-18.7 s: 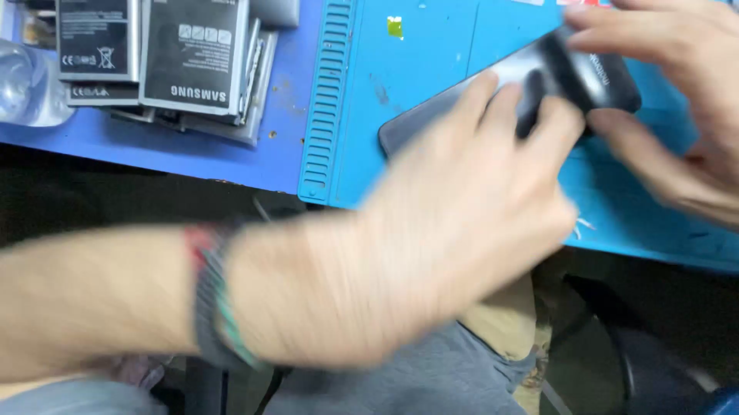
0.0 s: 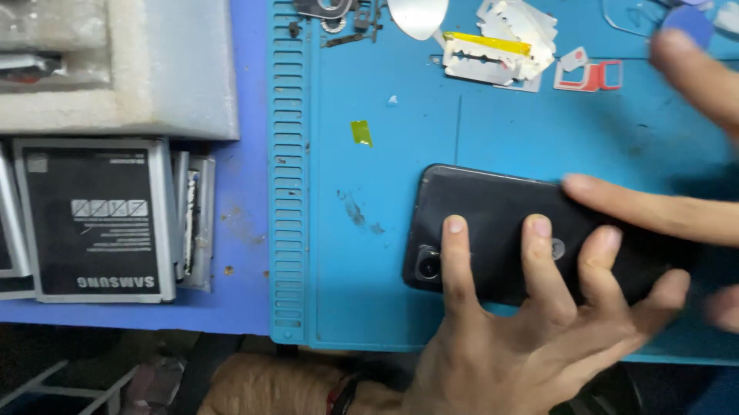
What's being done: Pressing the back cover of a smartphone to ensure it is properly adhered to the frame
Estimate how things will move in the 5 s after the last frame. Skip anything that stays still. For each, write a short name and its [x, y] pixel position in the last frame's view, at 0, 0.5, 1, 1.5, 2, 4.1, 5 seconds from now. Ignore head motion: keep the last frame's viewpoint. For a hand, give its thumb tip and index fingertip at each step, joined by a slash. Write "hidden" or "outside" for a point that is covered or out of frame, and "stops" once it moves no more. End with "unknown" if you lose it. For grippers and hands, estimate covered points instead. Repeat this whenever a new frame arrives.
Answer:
black Motorola smartphone: [554, 243] [554, 242] [560, 244] [548, 239] [549, 242] [554, 261] [563, 265]
left hand: [650, 290]/[672, 261] [643, 281]/[648, 255] [655, 281]/[676, 257] [640, 284]/[654, 244] [646, 282]/[681, 260] [634, 299]/[695, 283] [673, 288]/[720, 285]

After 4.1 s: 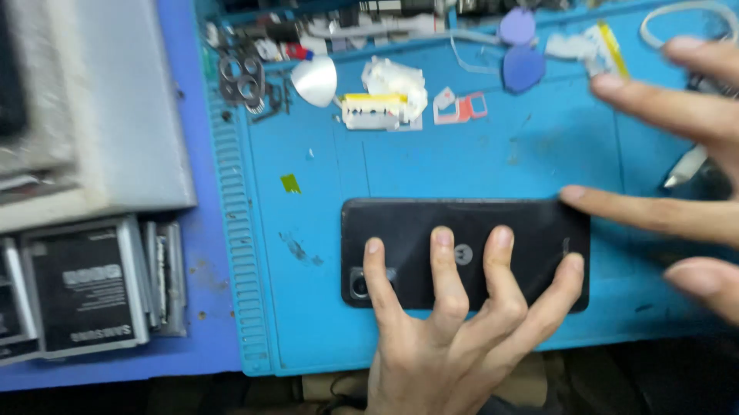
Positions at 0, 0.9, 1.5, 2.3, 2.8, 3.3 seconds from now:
left hand: [539, 276]/[572, 252] [563, 259]/[586, 249] [555, 290]/[592, 257] [524, 283]/[580, 260] [538, 288]/[578, 262] [535, 284]/[576, 263]
right hand: [664, 273]/[573, 184] [620, 272]/[549, 195] [596, 272]/[530, 197] [636, 283]/[564, 200] [625, 286]/[562, 206] [654, 286]/[580, 203]

